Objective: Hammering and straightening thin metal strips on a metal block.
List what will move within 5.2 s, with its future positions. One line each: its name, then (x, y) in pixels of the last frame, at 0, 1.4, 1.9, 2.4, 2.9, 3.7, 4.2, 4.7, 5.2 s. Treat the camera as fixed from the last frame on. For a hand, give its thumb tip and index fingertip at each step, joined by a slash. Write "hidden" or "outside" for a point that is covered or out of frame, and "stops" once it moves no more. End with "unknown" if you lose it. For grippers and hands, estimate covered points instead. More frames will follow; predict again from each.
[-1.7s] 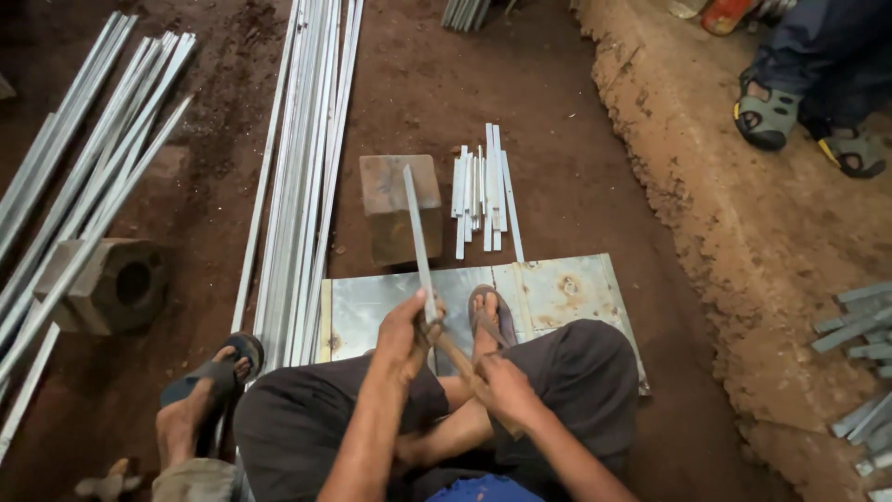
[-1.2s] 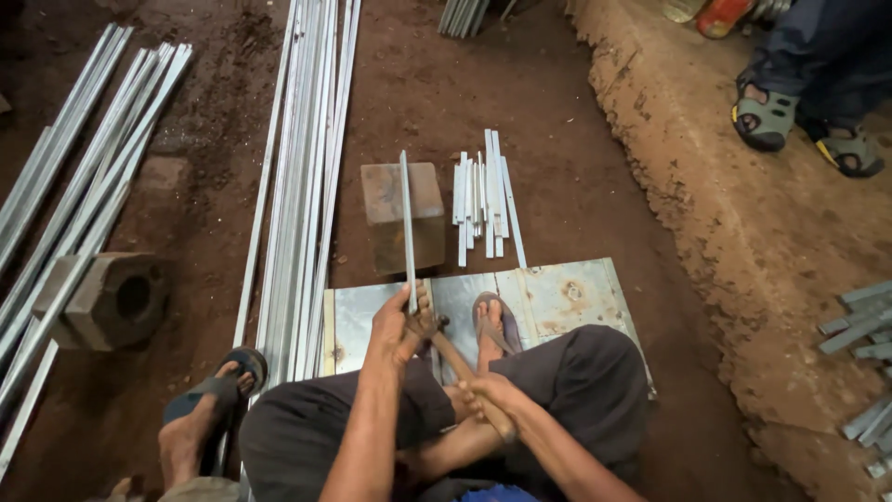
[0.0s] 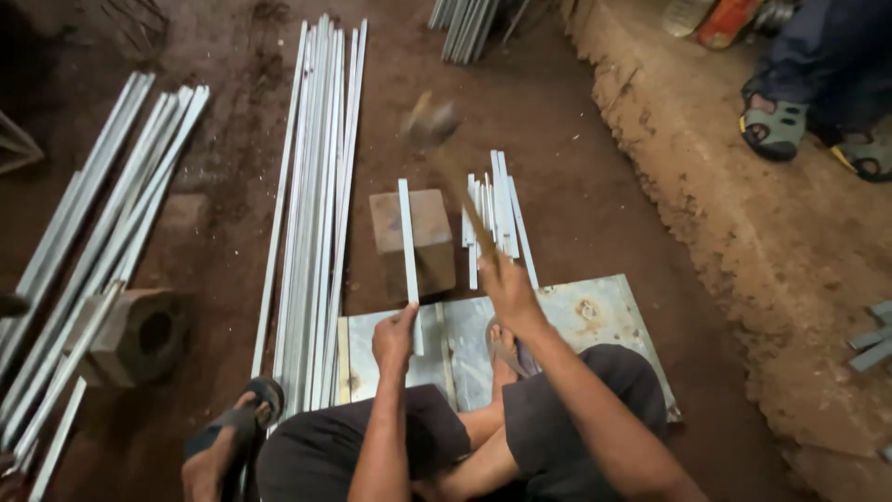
wooden-handled hammer: (459, 188) (482, 262) (439, 222) (495, 157) (465, 151) (454, 205) (486, 281) (470, 343) (470, 350)
short flat metal strip: (410, 265) (397, 287) (398, 290) (415, 303) (405, 305) (399, 307) (386, 309) (397, 178) (410, 235)
left hand: (414, 303)/(410, 325) (398, 365)/(387, 353) (399, 375)/(395, 371) (413, 356)/(433, 371) (407, 369)/(420, 388) (399, 386)/(397, 387) (374, 387)/(365, 382) (411, 185)/(413, 178) (418, 297)/(428, 314)
right hand: (489, 262)/(485, 269) (513, 339)/(510, 348) (472, 265)/(478, 276) (494, 243)/(490, 253) (482, 231)/(483, 250) (482, 266)/(485, 286) (503, 331)/(500, 347) (485, 374)/(489, 382) (483, 381)/(487, 386)

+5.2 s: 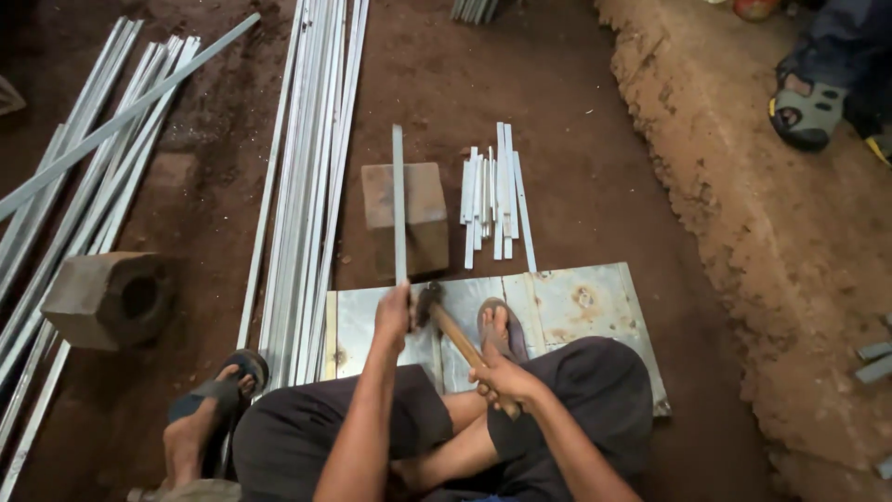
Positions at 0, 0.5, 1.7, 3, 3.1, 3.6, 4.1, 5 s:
wooden-handled hammer: (459, 339) (467, 340) (493, 271) (472, 118) (459, 146) (468, 232) (485, 130) (453, 207)
short flat metal strip: (400, 216) (396, 250) (407, 247) (409, 293) (409, 293) (398, 286) (406, 273) (404, 292)
left hand: (406, 282)/(416, 300) (379, 288)/(421, 294) (406, 313)/(413, 323) (411, 348)/(408, 378) (411, 350)/(409, 376) (391, 344)/(404, 371) (407, 330)/(426, 344) (408, 352)/(418, 373)
right hand: (470, 371)/(474, 377) (471, 359)/(473, 367) (519, 356)/(514, 354) (491, 223)/(486, 235) (485, 231)/(486, 238) (491, 287)/(497, 288) (492, 237)/(482, 238) (483, 264)/(488, 270)

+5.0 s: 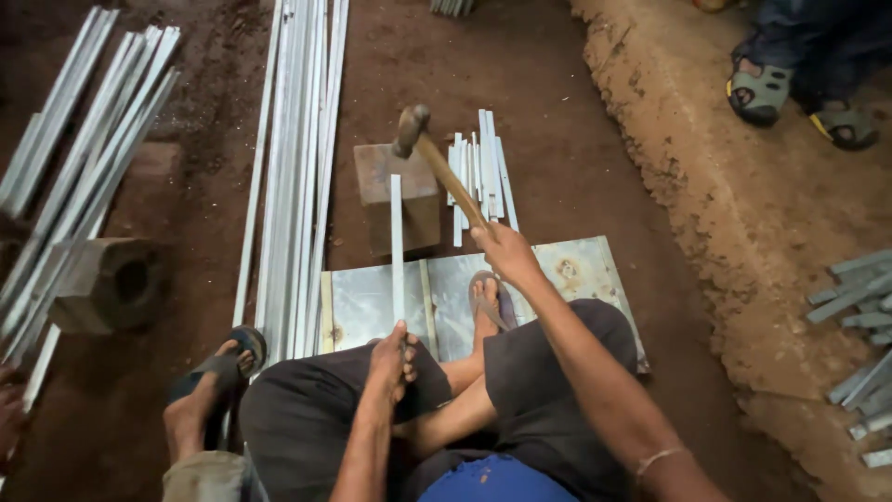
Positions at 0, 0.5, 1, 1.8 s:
wooden-handled hammer: (446, 176) (450, 180) (443, 186) (477, 117)
left hand: (402, 320)/(412, 340) (393, 330)/(407, 341) (385, 331)/(398, 342) (389, 338)/(392, 347)
right hand: (476, 231)/(479, 238) (476, 236)/(481, 245) (468, 235)/(471, 241) (501, 216)/(500, 228)

